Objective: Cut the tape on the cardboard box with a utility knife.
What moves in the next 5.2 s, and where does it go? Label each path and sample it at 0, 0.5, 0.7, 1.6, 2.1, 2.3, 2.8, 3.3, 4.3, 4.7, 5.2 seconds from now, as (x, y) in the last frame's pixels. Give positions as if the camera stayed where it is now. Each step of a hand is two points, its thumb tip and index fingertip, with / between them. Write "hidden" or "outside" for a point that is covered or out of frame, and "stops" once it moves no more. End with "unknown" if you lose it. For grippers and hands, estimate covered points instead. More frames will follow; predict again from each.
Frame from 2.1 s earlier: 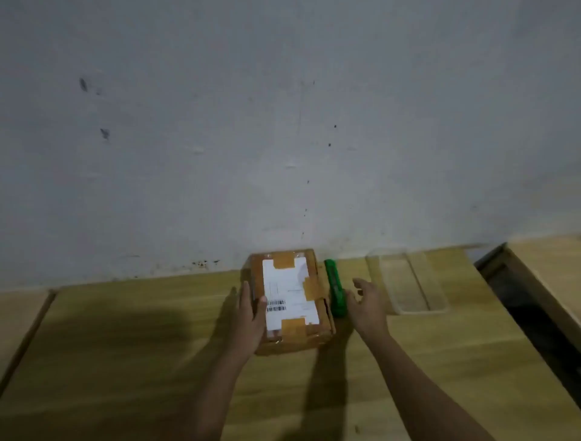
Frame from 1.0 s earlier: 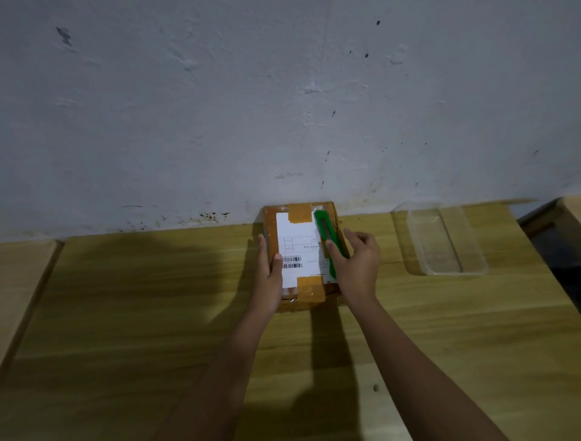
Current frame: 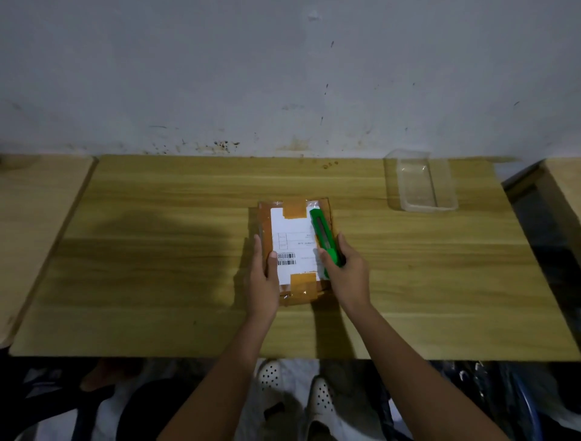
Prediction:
cardboard box with white label: (297, 249) (295, 235) (290, 233) (284, 222) (282, 224) (281, 224) (281, 225) (283, 225) (308, 246) (305, 244) (301, 245)
green utility knife: (325, 237) (360, 217) (358, 218) (339, 212) (337, 210) (334, 208) (335, 215) (345, 229) (360, 235) (353, 239) (346, 235)
left hand: (274, 253)/(256, 234) (258, 237)/(229, 227) (262, 240)/(230, 232) (254, 224)/(227, 207) (252, 225)/(226, 209) (252, 224)/(226, 208) (249, 226)/(225, 210) (249, 227)/(226, 209) (312, 295)/(263, 234) (309, 294)/(262, 235) (309, 290)/(263, 235)
right hand: (322, 247)/(343, 229) (356, 225)/(363, 211) (356, 229)/(360, 213) (345, 219)/(348, 197) (338, 215)/(340, 191) (336, 215)/(335, 191) (342, 222)/(338, 201) (354, 242)/(349, 217) (363, 242)/(365, 222) (357, 248)/(354, 225) (352, 249)/(352, 227)

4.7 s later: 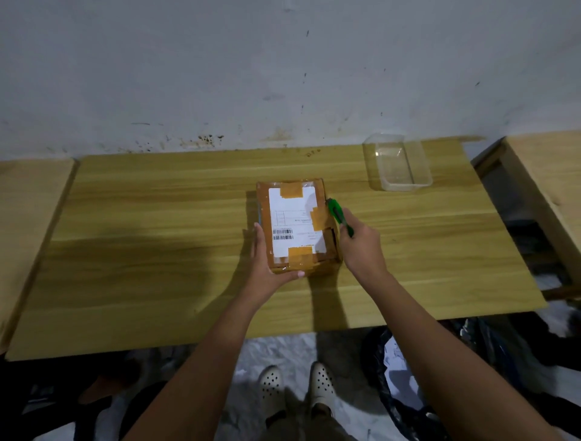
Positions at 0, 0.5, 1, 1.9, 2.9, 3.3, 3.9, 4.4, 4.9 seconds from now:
cardboard box with white label: (296, 225) (293, 226) (292, 226) (295, 226) (303, 228) (306, 226) stops
green utility knife: (340, 216) (334, 213) (332, 215) (339, 252) (369, 237) (372, 243) (372, 240) (371, 239) (366, 237)
left hand: (304, 270)/(255, 220) (303, 268)/(255, 220) (303, 267)/(255, 221) (303, 266)/(255, 222) (340, 275)/(312, 231) (341, 272)/(323, 227) (343, 263)/(324, 221) stops
right hand: (345, 224)/(340, 204) (341, 225)/(339, 206) (338, 226)/(335, 210) (344, 264)/(343, 244) (367, 245)/(373, 228) (374, 250)/(378, 232) (376, 246)/(377, 228) (374, 245)/(376, 227) (372, 249)/(371, 227)

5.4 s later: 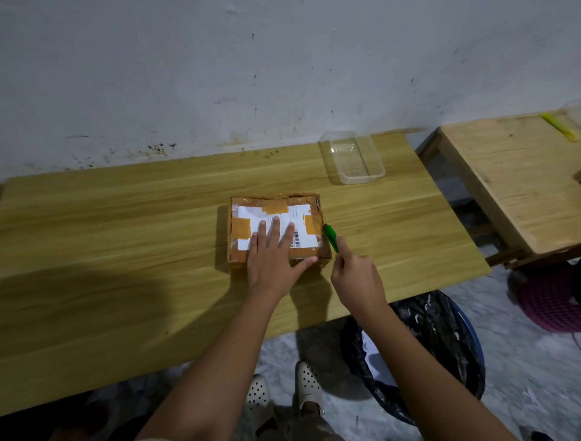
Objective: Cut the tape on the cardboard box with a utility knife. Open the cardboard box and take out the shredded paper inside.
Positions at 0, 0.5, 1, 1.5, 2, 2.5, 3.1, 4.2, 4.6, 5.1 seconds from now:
cardboard box with white label: (277, 231) (277, 231) (276, 231) (277, 231) (277, 231) (264, 239) (253, 234) (245, 197) (248, 191) (250, 193)
green utility knife: (332, 238) (336, 244) (326, 219) (328, 233) (335, 251) (346, 244) (334, 243) (299, 168) (294, 154) (301, 161)
left hand: (317, 256)/(290, 219) (317, 255)/(289, 219) (311, 255)/(290, 218) (311, 253)/(289, 218) (318, 255)/(290, 219) (291, 274)/(273, 228) (246, 239)/(196, 230) (219, 194)/(199, 178) (223, 187)/(207, 169) (239, 222)/(211, 212)
right hand: (339, 254)/(340, 230) (344, 260)/(345, 235) (333, 232)/(330, 213) (336, 240)/(332, 229) (345, 263)/(340, 243) (345, 252)/(351, 234) (333, 244)/(340, 225) (304, 174)/(308, 168) (300, 158)/(306, 155) (267, 159)/(262, 151)

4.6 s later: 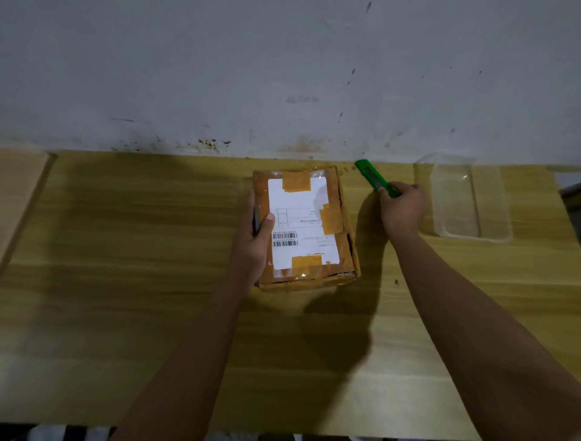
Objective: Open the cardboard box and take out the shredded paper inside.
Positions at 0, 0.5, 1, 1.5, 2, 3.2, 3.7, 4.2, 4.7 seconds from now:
cardboard box with white label: (303, 227) (305, 232) (294, 262) (296, 284) (296, 291) (304, 257) (299, 252) stops
green utility knife: (377, 179) (384, 192) stops
left hand: (272, 218)/(257, 187) (280, 277)/(251, 247) (239, 259)/(225, 238) (239, 261)/(231, 237) (237, 282)/(236, 257) (263, 191)/(247, 166) (286, 253)/(267, 229) (291, 254)/(284, 229) (296, 257)/(293, 228)
right hand: (384, 186)/(393, 181) (339, 186)/(335, 172) (357, 263)/(362, 256) (364, 296)/(365, 294) (366, 294)/(368, 298) (341, 192)/(352, 173) (317, 254)/(332, 228) (287, 301)/(325, 232) (286, 308)/(309, 231)

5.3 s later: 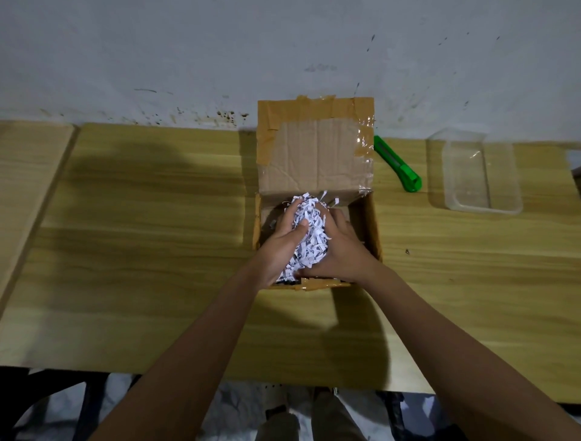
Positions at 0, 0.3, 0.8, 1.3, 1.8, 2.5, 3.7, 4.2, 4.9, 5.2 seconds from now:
bunch of white shredded paper: (308, 237) (309, 236) (311, 238) (310, 236) (310, 238) (309, 228) (481, 234) (502, 284) (496, 281) (505, 283)
left hand: (308, 220)/(305, 197) (309, 220)/(309, 198) (309, 217)/(311, 197) (306, 209)/(304, 198) (304, 209)/(301, 197) (299, 200)/(299, 188) (543, 187)/(543, 176) (551, 250)/(537, 237) (531, 264)/(525, 243) (532, 267)/(523, 242)
right hand: (290, 273)/(309, 199) (295, 268)/(308, 197) (305, 274)/(318, 197) (306, 266)/(314, 197) (308, 274)/(312, 204) (304, 264)/(308, 196) (495, 273)/(536, 197) (523, 309)/(553, 250) (544, 301)/(552, 270) (567, 311)/(580, 280)

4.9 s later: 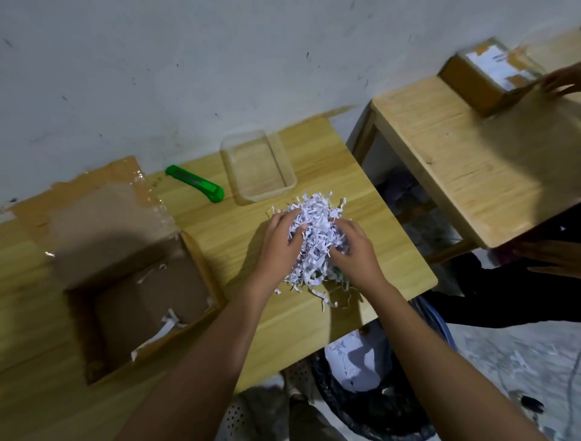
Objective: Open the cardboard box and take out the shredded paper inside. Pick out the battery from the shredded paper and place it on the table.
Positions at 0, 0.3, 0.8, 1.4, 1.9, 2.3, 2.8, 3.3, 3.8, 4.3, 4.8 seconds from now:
cardboard box with white label: (125, 277) (125, 277) (125, 277) (141, 270) (143, 266) (144, 264) (144, 261) (137, 257) (136, 255) (137, 256) (126, 259)
few white paper strips: (159, 334) (159, 334) (159, 334) (159, 334) (132, 343) (99, 331) (31, 354) (31, 354) (31, 354) (6, 340) outside
left hand: (303, 223)/(299, 207) (301, 226)/(295, 208) (222, 240)/(225, 221) (72, 304)/(56, 286) (72, 301)/(58, 282) (71, 300)/(58, 281) (69, 299)/(58, 280) (62, 298)/(53, 279) (62, 291)/(52, 271) (60, 289)/(52, 269) (49, 298)/(39, 278)
right hand: (331, 245)/(328, 219) (340, 246)/(340, 219) (272, 246)/(265, 223) (158, 292)/(147, 280) (161, 323)/(153, 328) (172, 283)/(163, 286) (180, 302)/(184, 306) (176, 300)/(171, 307) (149, 311)/(135, 310) (118, 316)/(100, 283) (122, 320)/(108, 328)

